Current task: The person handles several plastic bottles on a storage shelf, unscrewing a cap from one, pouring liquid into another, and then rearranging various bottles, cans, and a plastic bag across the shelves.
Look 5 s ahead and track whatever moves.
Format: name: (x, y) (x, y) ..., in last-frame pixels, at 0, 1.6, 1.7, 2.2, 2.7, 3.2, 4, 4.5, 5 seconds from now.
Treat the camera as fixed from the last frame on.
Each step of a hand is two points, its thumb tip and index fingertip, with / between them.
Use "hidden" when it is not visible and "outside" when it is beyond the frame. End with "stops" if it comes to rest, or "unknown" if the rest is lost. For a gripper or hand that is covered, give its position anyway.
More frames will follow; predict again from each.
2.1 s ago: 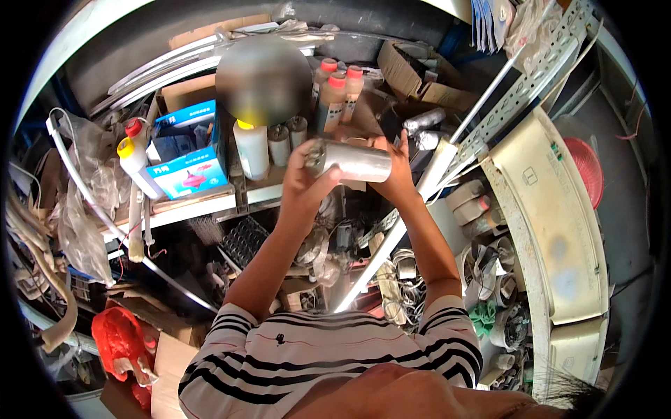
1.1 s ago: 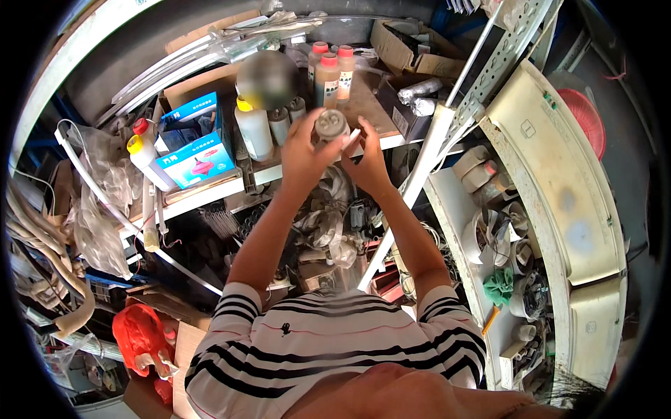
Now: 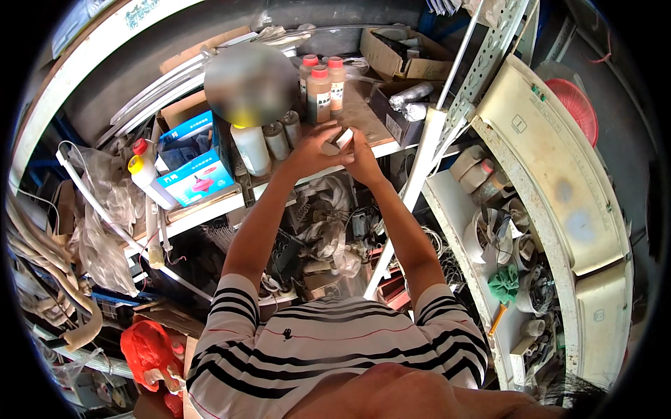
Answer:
small red and white carton: (338, 142) (340, 143) (339, 144) (378, 78) (421, 27) (423, 40) (410, 58) stops
left hand: (349, 159)/(337, 126) (336, 143)/(329, 118) (335, 143)/(328, 119) (346, 153)/(341, 131) (360, 168)/(364, 138) (358, 168)/(359, 138) stops
right hand: (338, 155)/(347, 129) (333, 157)/(338, 123) (333, 158)/(336, 124) (380, 89)/(393, 71) (421, 30)/(440, 31) (422, 37)/(439, 44) (349, 54)/(349, 53) (356, 78)/(357, 74) (348, 70)/(348, 65)

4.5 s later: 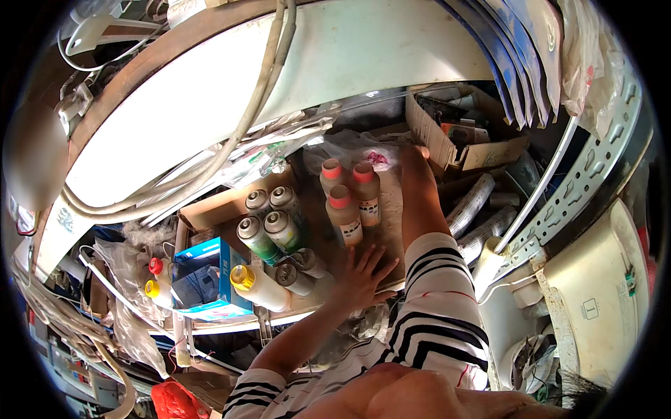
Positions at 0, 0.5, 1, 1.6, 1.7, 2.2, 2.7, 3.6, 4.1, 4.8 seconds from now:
right hand: (403, 151)/(405, 145) (393, 145)/(393, 136) (373, 132)/(374, 126) (388, 139)/(395, 134) (388, 137)/(392, 134) (386, 168)/(390, 164) (385, 179)/(389, 172) (389, 167)/(394, 162) (388, 171)/(393, 166) (384, 163)/(390, 160)

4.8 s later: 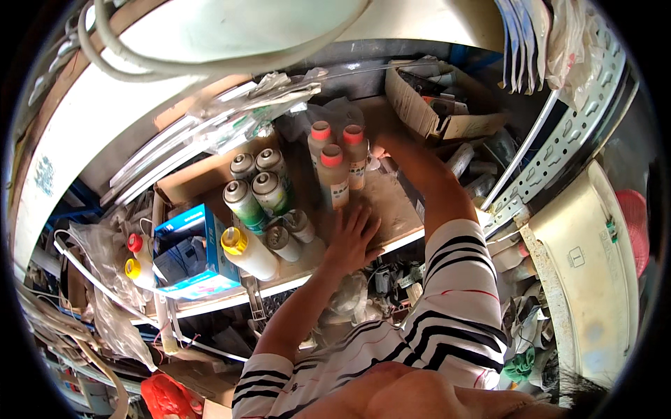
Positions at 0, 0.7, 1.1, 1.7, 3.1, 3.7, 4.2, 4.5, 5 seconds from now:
translucent white plastic bag with red logo: (341, 117) (348, 100) (343, 100) (346, 106) (367, 126) (367, 124) (361, 107) (382, 122) (392, 99)
right hand: (363, 133)/(369, 131) (373, 97)/(377, 97) (389, 108)/(395, 108) (373, 121)/(376, 125) (372, 139)/(386, 122) (382, 138)/(389, 126) (378, 84)/(384, 84) (373, 116)/(385, 105) (396, 70)/(404, 65)

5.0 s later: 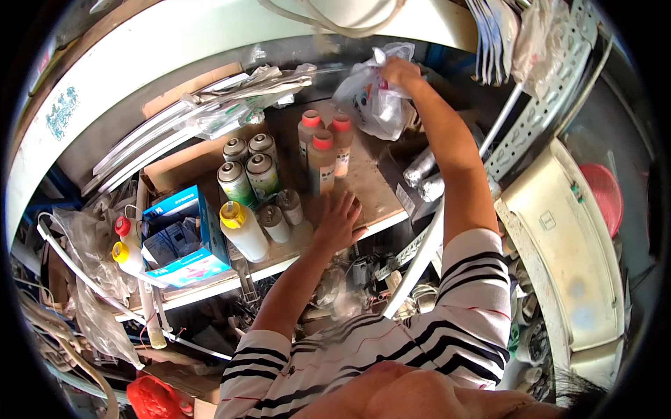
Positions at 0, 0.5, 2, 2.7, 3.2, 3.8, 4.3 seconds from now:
translucent white plastic bag with red logo: (374, 94) (417, 68) (416, 89) (399, 87) (395, 82) stops
open brown cardboard box of parts: (428, 105) (428, 105) (428, 105) (400, 104) stops
right hand: (379, 69)/(386, 65) (442, 43)/(442, 45) (381, 107)/(390, 102) (376, 110)/(382, 107) (369, 103)/(375, 91) (398, 300)/(406, 285) (426, 271)/(444, 250)

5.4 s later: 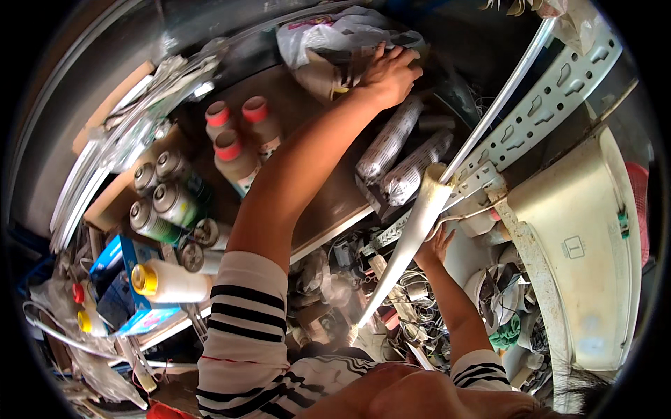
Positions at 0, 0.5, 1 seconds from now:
left hand: (406, 83)/(416, 72) (435, 69)/(439, 61) (434, 64)/(443, 55)

